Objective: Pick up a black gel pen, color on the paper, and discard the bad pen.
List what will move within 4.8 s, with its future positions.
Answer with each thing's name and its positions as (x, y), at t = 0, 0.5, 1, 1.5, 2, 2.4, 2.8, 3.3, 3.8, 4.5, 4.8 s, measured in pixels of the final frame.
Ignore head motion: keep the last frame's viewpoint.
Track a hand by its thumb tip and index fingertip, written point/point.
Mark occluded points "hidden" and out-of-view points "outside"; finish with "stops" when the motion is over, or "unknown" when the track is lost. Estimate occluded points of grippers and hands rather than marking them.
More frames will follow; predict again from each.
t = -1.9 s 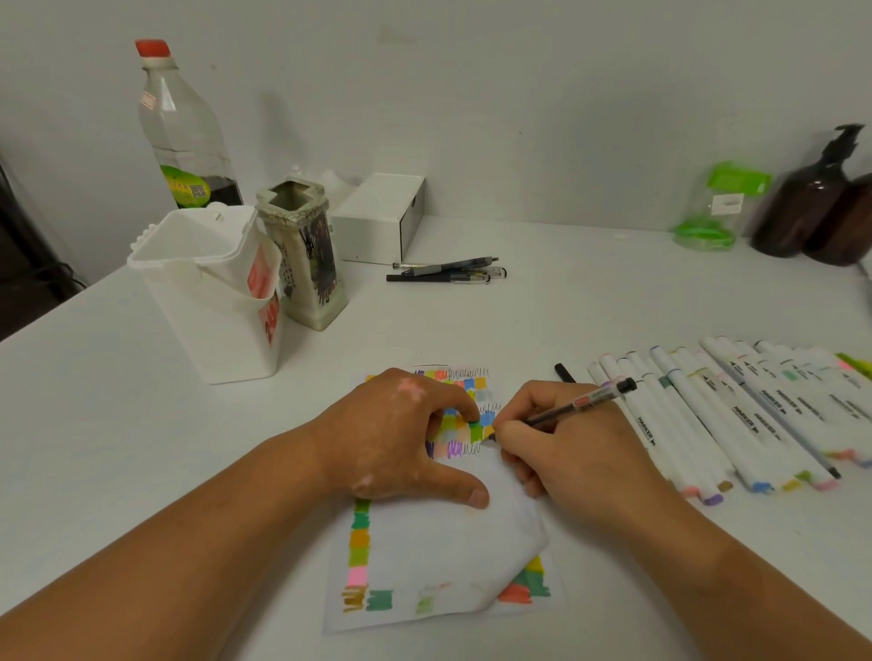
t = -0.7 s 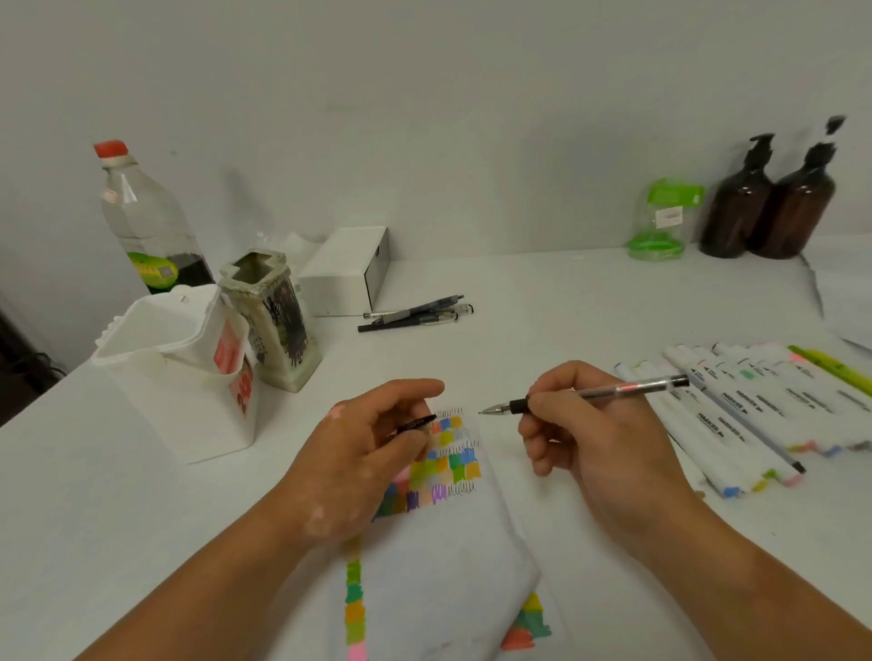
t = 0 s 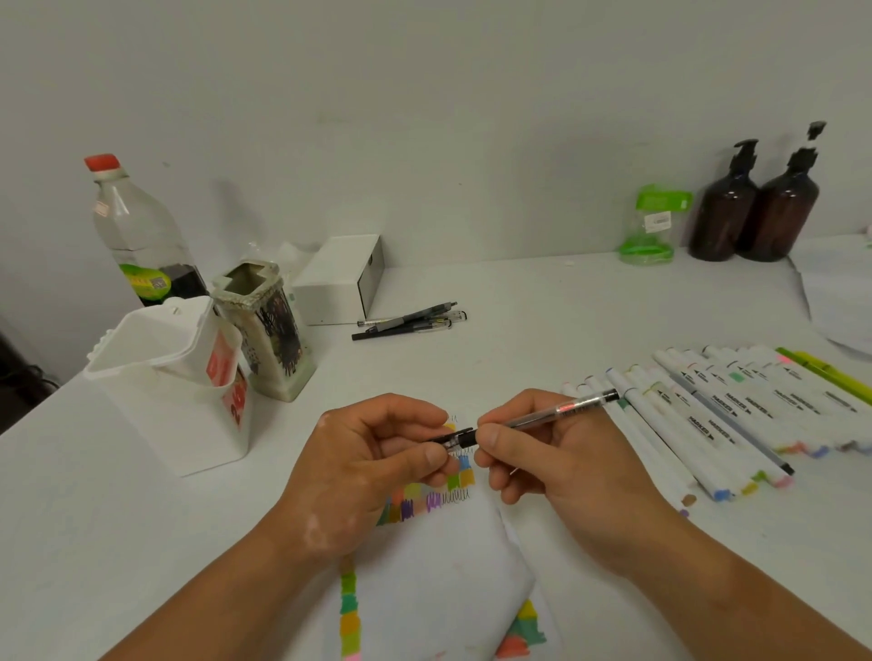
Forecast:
clear gel pen with black grip: (525, 421) (518, 383) (546, 470) (571, 483) stops
gray retractable pen: (413, 316) (413, 316) (413, 316) (413, 316) (392, 332) (386, 380) (417, 326) (468, 411) (519, 413) (529, 415) (531, 426)
black gel pen with clear cap: (401, 331) (401, 331) (401, 331) (401, 331) (388, 339) (373, 385) (393, 385) stops
left hand: (442, 456)/(449, 424) (448, 440)/(449, 408) (398, 423)/(400, 422) (375, 404)/(379, 407) (381, 407)/(381, 414) (374, 409)/(380, 414) (377, 413)/(380, 419) (409, 452)/(400, 435) (411, 461)/(406, 439) (456, 528)/(453, 452) (452, 532)/(451, 455)
right hand: (479, 431)/(477, 433) (504, 390)/(496, 375) (513, 447)/(515, 424) (424, 334)/(422, 313) (406, 336)/(404, 334) (391, 380)/(394, 387) (410, 336)/(410, 332) (454, 415)/(453, 405) (513, 386)/(521, 320) (466, 453)/(476, 456) (472, 466)/(463, 470)

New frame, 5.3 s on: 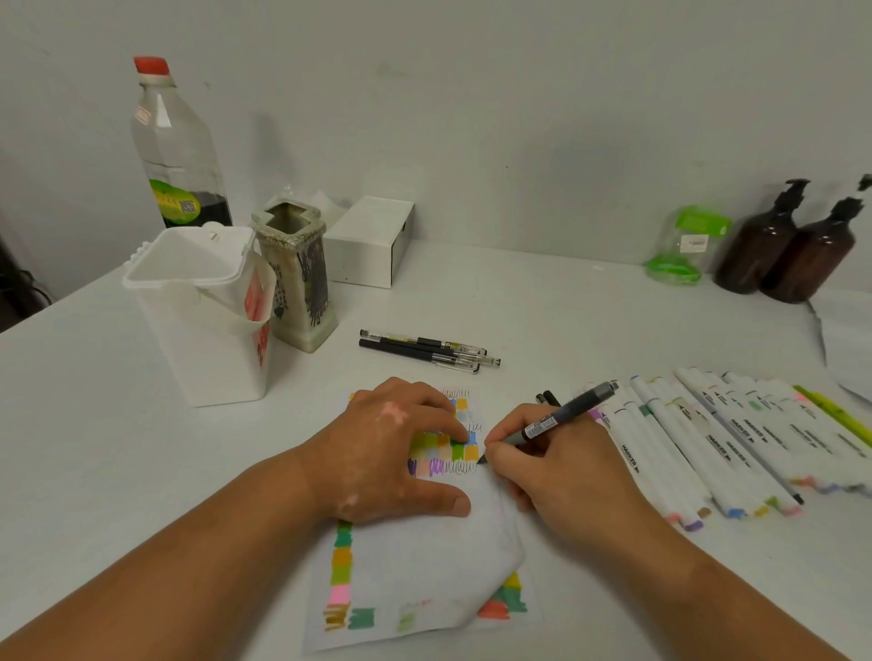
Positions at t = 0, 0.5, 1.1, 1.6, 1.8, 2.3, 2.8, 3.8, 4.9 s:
gray retractable pen: (549, 423) (553, 423) (627, 389) (696, 377) (694, 382) (565, 405) (545, 412) hidden hidden
black gel pen with clear cap: (418, 354) (418, 354) (418, 354) (418, 354) (418, 354) (418, 354) (418, 354) (408, 348) (499, 397)
left hand: (476, 505)/(472, 432) (475, 505)/(471, 432) (475, 498)/(470, 419) (464, 473)/(456, 401) (437, 479)/(432, 404) (380, 478)/(393, 403) (408, 478)/(417, 404) (407, 479)/(415, 404) (462, 409)/(477, 411)
right hand: (492, 452)/(489, 453) (496, 451)/(496, 454) (597, 352)/(553, 367) (785, 309)/(703, 361) (754, 307)/(693, 356) (547, 405)/(545, 398) (538, 418)/(546, 422) (426, 355)/(419, 341) (460, 397)/(468, 399)

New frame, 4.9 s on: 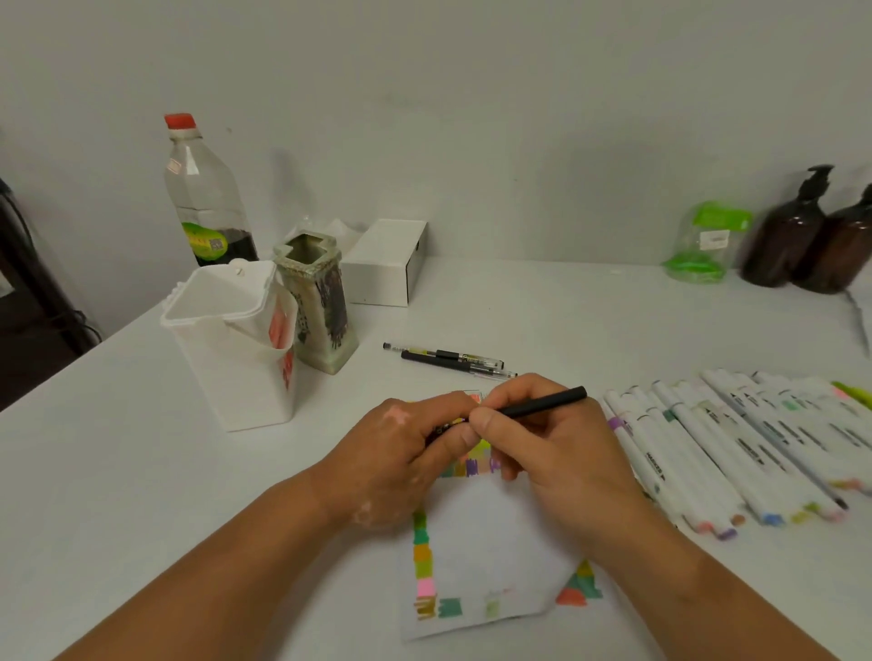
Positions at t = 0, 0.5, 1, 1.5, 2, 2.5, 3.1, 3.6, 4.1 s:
black gel pen with clear cap: (512, 410) (508, 431) (493, 451) (499, 447) (538, 424) (572, 392) (524, 410) (543, 368) (586, 467)
left hand: (477, 424)/(493, 425) (431, 464)/(426, 444) (430, 467)/(429, 439) (430, 467)/(429, 438) (429, 462)/(428, 435) (429, 407)/(439, 402) (455, 433)/(468, 411) (475, 441)/(481, 420) (430, 458)/(426, 421)
right hand: (473, 412)/(480, 414) (457, 457)/(461, 460) (442, 465)/(438, 474) (453, 466)/(451, 479) (484, 432)/(481, 445) (523, 389)/(524, 399) (475, 411)/(478, 413) (513, 371)/(500, 363) (556, 455)/(562, 427)

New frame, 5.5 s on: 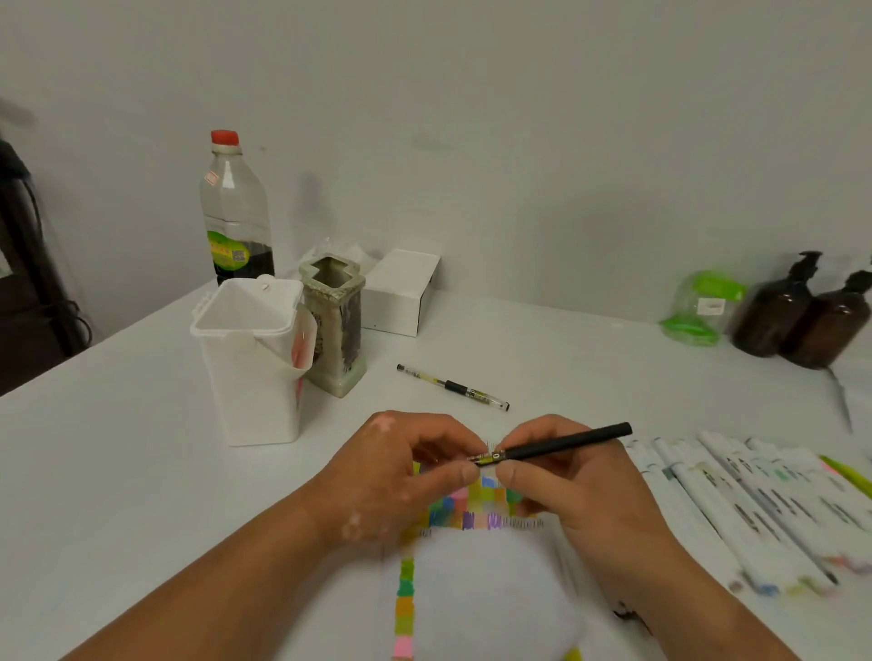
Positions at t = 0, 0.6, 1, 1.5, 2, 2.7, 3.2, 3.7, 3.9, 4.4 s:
black gel pen with clear cap: (549, 446) (515, 458) (550, 457) (509, 502) (511, 502) (570, 461) (581, 440) (565, 438) (553, 442) (539, 433)
left hand: (476, 468)/(489, 450) (486, 462)/(509, 462) (442, 484)/(438, 470) (442, 517)/(437, 474) (443, 515)/(437, 472) (415, 453)/(421, 430) (453, 458)/(459, 427) (460, 467)/(462, 429) (462, 468)/(464, 429) (478, 478)/(474, 444)
right hand: (496, 470)/(500, 454) (492, 461)/(493, 452) (540, 459)/(503, 459) (456, 522)/(450, 523) (458, 523)/(454, 532) (503, 458)/(509, 474) (538, 438)/(539, 445) (533, 439)/(529, 438) (524, 444)/(524, 444) (487, 446)/(489, 432)

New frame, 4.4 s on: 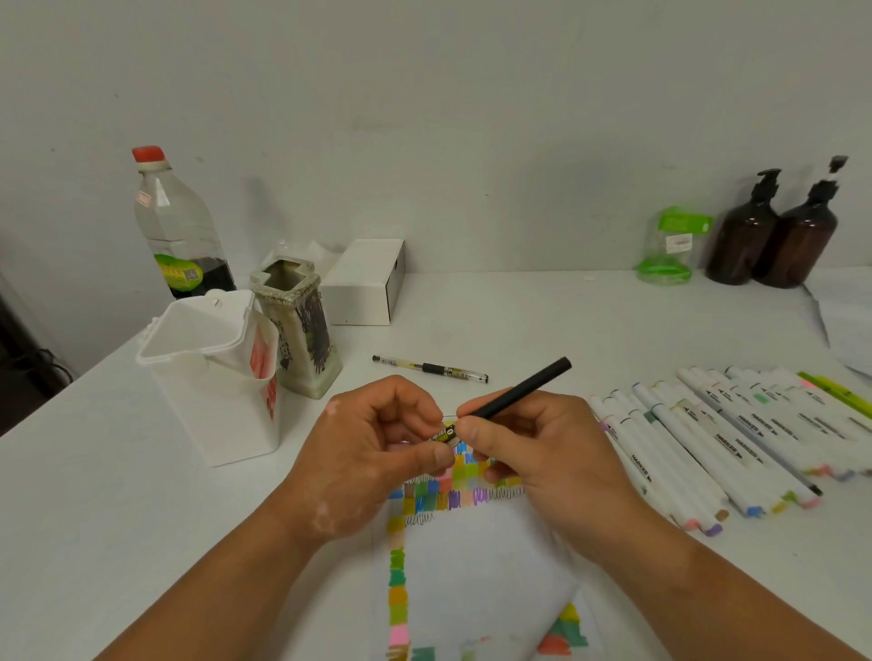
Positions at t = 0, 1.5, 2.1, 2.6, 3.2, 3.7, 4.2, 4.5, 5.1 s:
black gel pen with clear cap: (503, 401) (552, 505) stops
clear gel pen with yellow refill: (431, 368) (431, 368) (497, 376) (494, 415) (514, 403) (495, 452) (479, 469) (481, 465) (488, 458)
left hand: (451, 456)/(442, 423) (411, 454)/(403, 431) (419, 452)/(421, 442) (447, 434)/(467, 453) (459, 436)/(470, 433) (426, 476)/(419, 453) (424, 481)/(419, 450) stops
right hand: (456, 423)/(455, 409) (447, 371)/(437, 351) (487, 390)/(480, 375) (459, 426)/(447, 427) (483, 399)/(476, 409) (436, 489)/(431, 499) (427, 503)/(419, 509) (433, 498)/(427, 507) (437, 493)/(440, 506)

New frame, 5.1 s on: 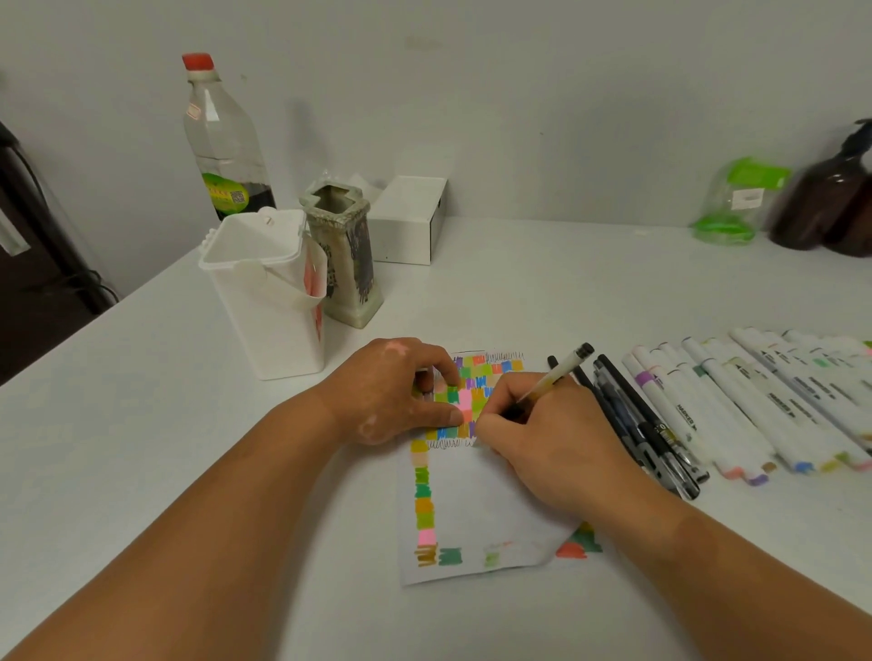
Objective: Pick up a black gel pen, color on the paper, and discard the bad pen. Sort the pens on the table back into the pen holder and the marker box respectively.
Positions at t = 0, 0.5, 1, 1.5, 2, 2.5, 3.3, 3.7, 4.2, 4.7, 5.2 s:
clear gel pen with yellow refill: (535, 391) (624, 341) (595, 341) (584, 332) (594, 330) (609, 296) (568, 400) (575, 406) (583, 413) (592, 420) (592, 420)
gray-green ceramic pen holder: (342, 253) (342, 253) (342, 253) (342, 253) (342, 253) (342, 253) (342, 253) (342, 253) (357, 266) (486, 283) (523, 398)
left hand: (468, 413)/(461, 377) (449, 352)/(464, 342) (490, 378)/(493, 346) (506, 383)/(504, 352) (519, 383)/(509, 355) (523, 387)/(519, 363) (469, 385)/(466, 378) (388, 182)/(362, 179) (376, 209)/(332, 209) (513, 218)/(435, 196) (589, 351)/(486, 300)
right hand: (481, 420)/(485, 432) (565, 343)/(557, 345) (552, 342)/(554, 352) (539, 339)/(535, 344) (544, 339)/(544, 347) (572, 306)/(561, 302) (545, 373)/(557, 378) (534, 369)/(543, 382) (529, 357)/(541, 368) (591, 339)/(593, 358) (666, 356)/(667, 373)

